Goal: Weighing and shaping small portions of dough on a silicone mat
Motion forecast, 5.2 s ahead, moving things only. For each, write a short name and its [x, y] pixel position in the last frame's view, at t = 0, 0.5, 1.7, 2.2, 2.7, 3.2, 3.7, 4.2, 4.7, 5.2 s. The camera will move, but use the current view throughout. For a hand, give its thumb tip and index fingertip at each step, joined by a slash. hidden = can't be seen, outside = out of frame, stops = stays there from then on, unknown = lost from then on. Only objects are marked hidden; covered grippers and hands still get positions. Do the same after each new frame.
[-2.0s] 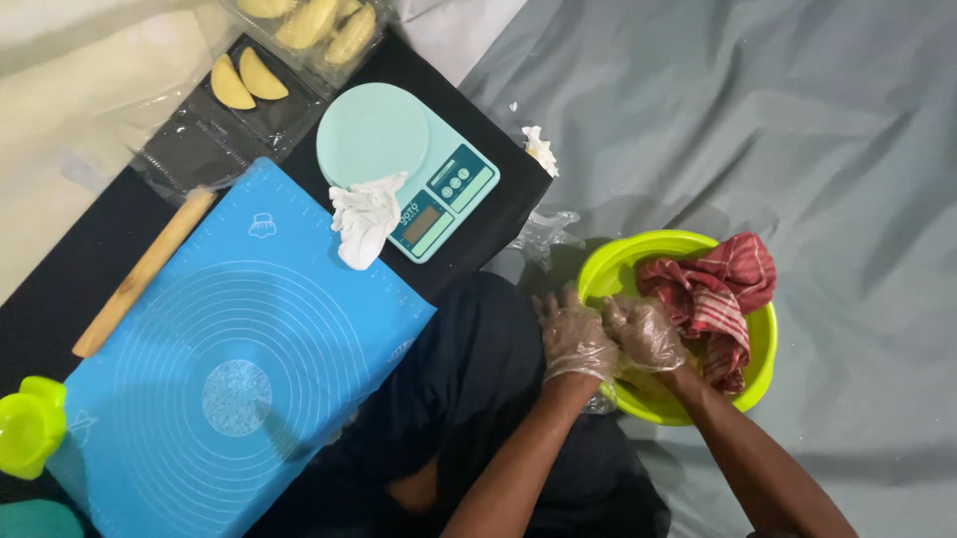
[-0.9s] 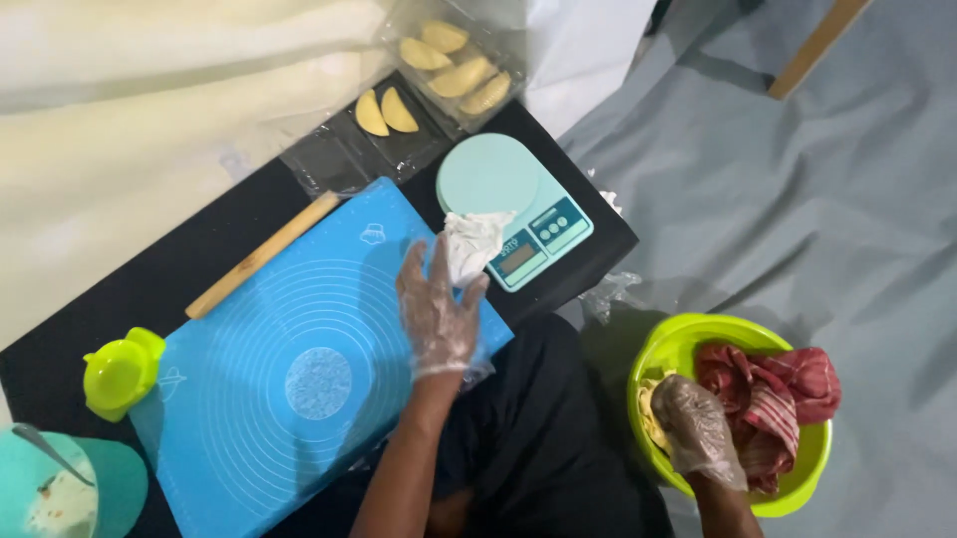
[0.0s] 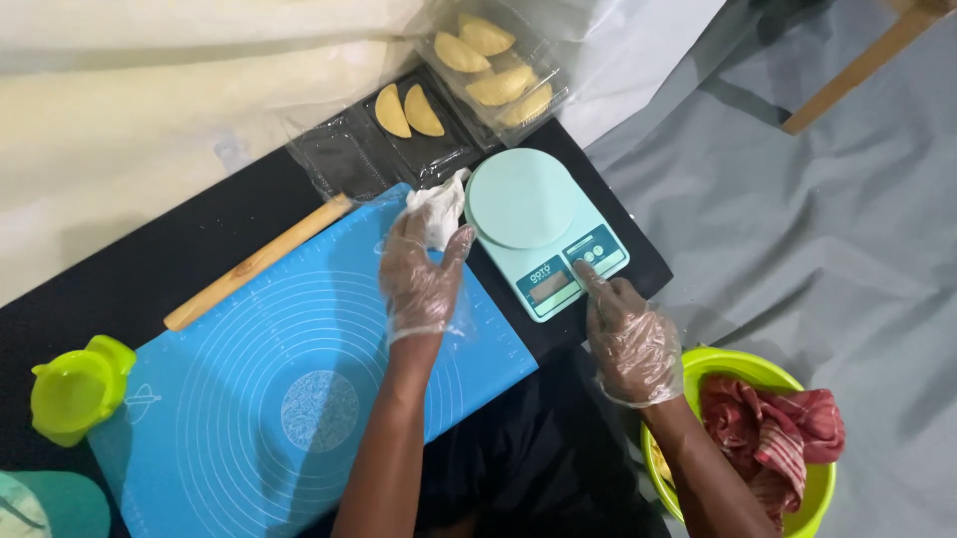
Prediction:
small lump of yellow dough: hidden hidden hidden hidden [661, 313] [638, 276] [611, 233] [529, 195] stops
left hand: [473, 233]/[430, 206] [436, 321]/[422, 295] [425, 317]/[418, 297] stops
right hand: [585, 307]/[579, 276] [595, 313]/[578, 278] [628, 348]/[622, 333] [573, 313]/[586, 267] [631, 309]/[639, 292] [708, 325]/[688, 366] [588, 247]/[591, 196] [521, 194]/[530, 177] [623, 391]/[614, 392] [557, 418]/[560, 420]

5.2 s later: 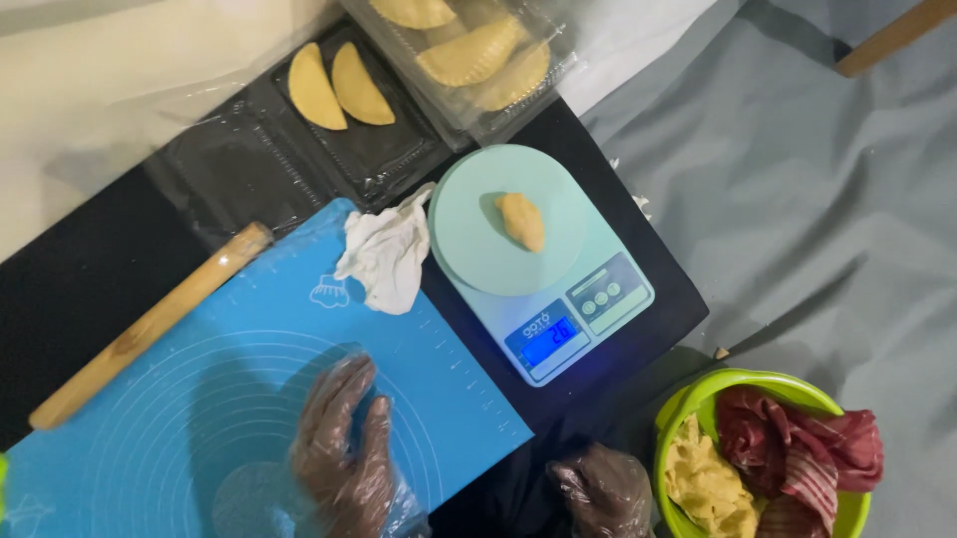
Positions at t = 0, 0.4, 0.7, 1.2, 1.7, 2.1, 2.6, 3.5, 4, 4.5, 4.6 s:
left hand: [377, 392]/[370, 370] [375, 387]/[369, 366] [388, 391]/[383, 372] [672, 501]/[679, 486] [705, 462]/[699, 439] [686, 428]/[684, 431] [698, 442]/[697, 437] [580, 526]/[585, 488] [566, 513]/[572, 487] [564, 504]/[570, 488] [565, 501]/[570, 488]
right hand: [556, 468]/[560, 467] [555, 457]/[560, 459] [668, 436]/[668, 427] [672, 448]/[671, 449] [673, 422]/[678, 385] [693, 415]/[681, 391] [704, 449]/[697, 445] [523, 232]/[535, 239] [835, 312]/[798, 295] [813, 337]/[802, 315] [803, 328]/[792, 311]

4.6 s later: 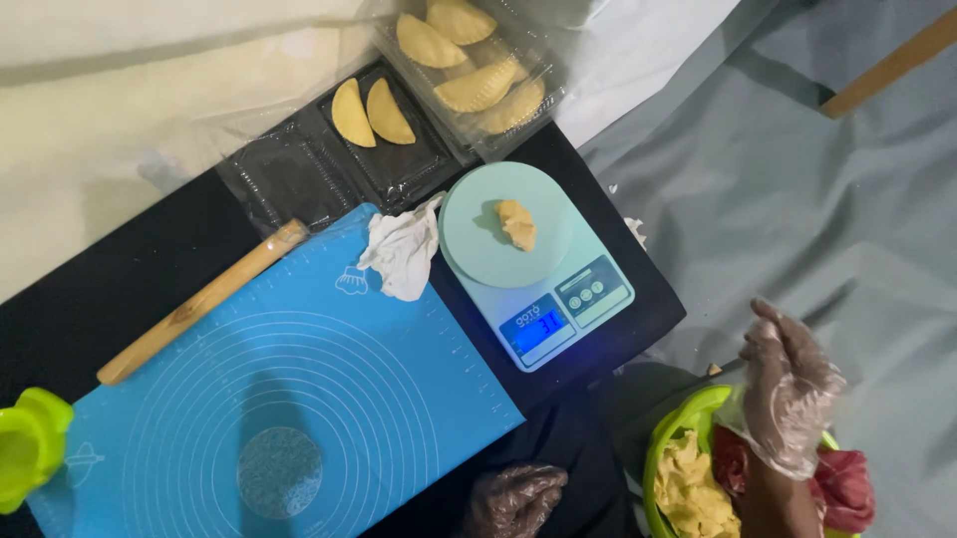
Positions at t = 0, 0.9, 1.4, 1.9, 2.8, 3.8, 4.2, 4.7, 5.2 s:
small lump of yellow dough: [516, 224] [498, 257] hidden hidden hidden [252, 464] [276, 460] [286, 454] [262, 488]
left hand: [556, 490]/[560, 476] [496, 537]/[506, 509] [266, 446]/[245, 422] [265, 445]/[235, 414] [266, 425]/[262, 396] [250, 481]/[262, 437] [277, 465]/[287, 459] [281, 461]/[285, 452] [280, 481]/[269, 457]
right hand: [767, 329]/[757, 314] [496, 265]/[474, 240] [275, 420]/[290, 429] [283, 419]/[287, 419] [234, 452]/[269, 462] outside/[221, 396] [244, 459]/[281, 460] [227, 495]/[245, 437] outside/[230, 382]

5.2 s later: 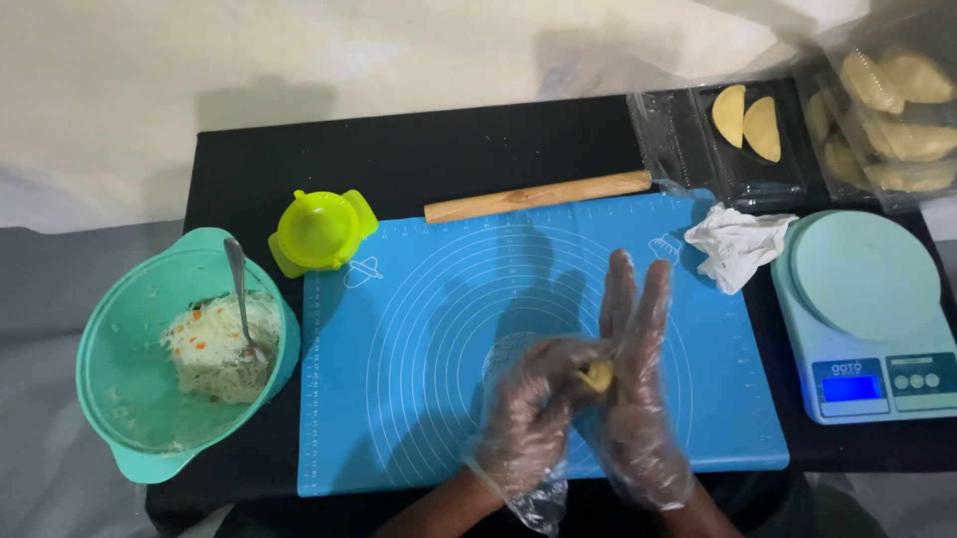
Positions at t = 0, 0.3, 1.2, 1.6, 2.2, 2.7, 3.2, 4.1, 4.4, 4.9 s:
small lump of yellow dough: [597, 375] [574, 363] [572, 346] [568, 299] [530, 285] [568, 337] [550, 316] [555, 307] [538, 268] [516, 221]
left hand: [587, 380]/[605, 351] [557, 354]/[569, 332] [548, 357]/[544, 333] [568, 315]/[564, 292] [525, 266]/[536, 271] [573, 328]/[575, 322] [528, 304]/[539, 303] [555, 312]/[550, 293] [563, 290]/[577, 279] [525, 225]/[527, 214]
right hand: [653, 404]/[655, 258] [655, 340]/[639, 294] [563, 352]/[563, 336] [591, 311]/[559, 269] [528, 246]/[536, 270] [601, 278]/[581, 322] [559, 301]/[544, 312] [548, 340]/[549, 270] [516, 275]/[522, 271] [528, 198]/[531, 204]

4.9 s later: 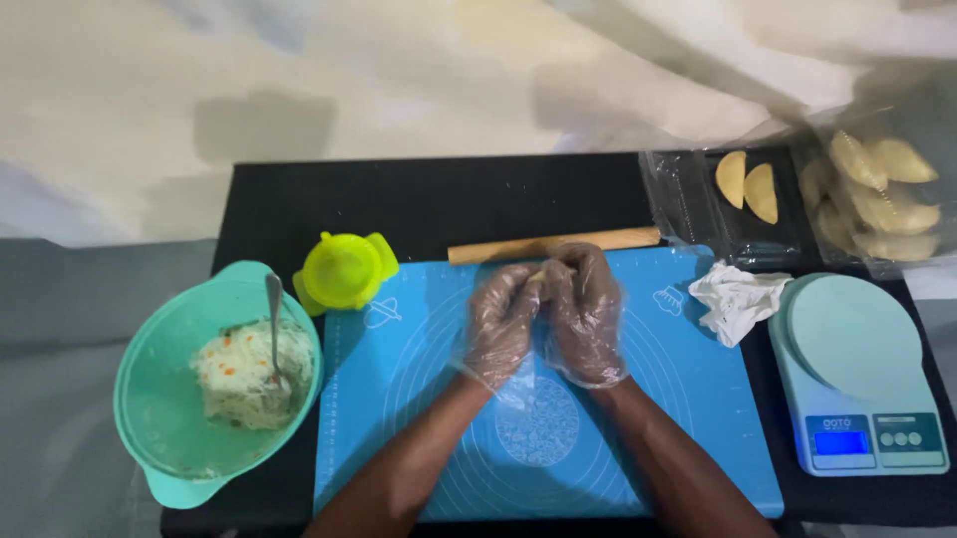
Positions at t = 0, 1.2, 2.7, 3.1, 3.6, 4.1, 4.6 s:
small lump of yellow dough: [538, 276] [544, 278] [533, 297] [535, 293] [573, 297] hidden hidden
left hand: [545, 280]/[548, 269] [530, 280]/[523, 257] [518, 270]/[527, 286] [527, 285]/[528, 288] [503, 276]/[517, 251] [506, 283]/[531, 248] [593, 336]/[578, 273]
right hand: [553, 259]/[553, 262] [548, 278]/[555, 260] [510, 300]/[517, 314] [515, 326]/[534, 256] [571, 266]/[561, 264] [551, 275]/[547, 308] [583, 271]/[578, 311]

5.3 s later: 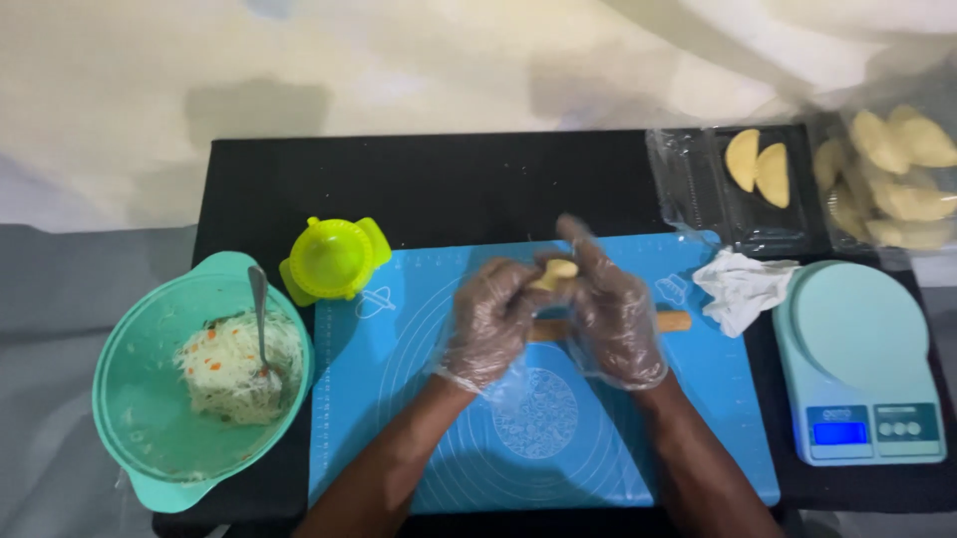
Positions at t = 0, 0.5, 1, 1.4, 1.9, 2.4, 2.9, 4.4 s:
small lump of yellow dough: [555, 275] [483, 247] [504, 253] [527, 265] [517, 257] [539, 286] [537, 281] [529, 280]
wooden rolling pin: [583, 327] [589, 332] [686, 357] [775, 394] [770, 401] stops
left hand: [550, 291]/[543, 278] [475, 256]/[471, 250] [501, 272]/[499, 263] [524, 275]/[510, 244] [512, 271]/[513, 254] [548, 295]/[541, 279] [536, 277]/[531, 267] [549, 287]/[542, 271]
right hand: [553, 287]/[564, 230] [577, 350]/[586, 326] [671, 361]/[664, 323] [731, 370]/[749, 337] [507, 272]/[512, 235] [556, 241]/[541, 281] [548, 251]/[543, 262] [528, 278]/[519, 256]

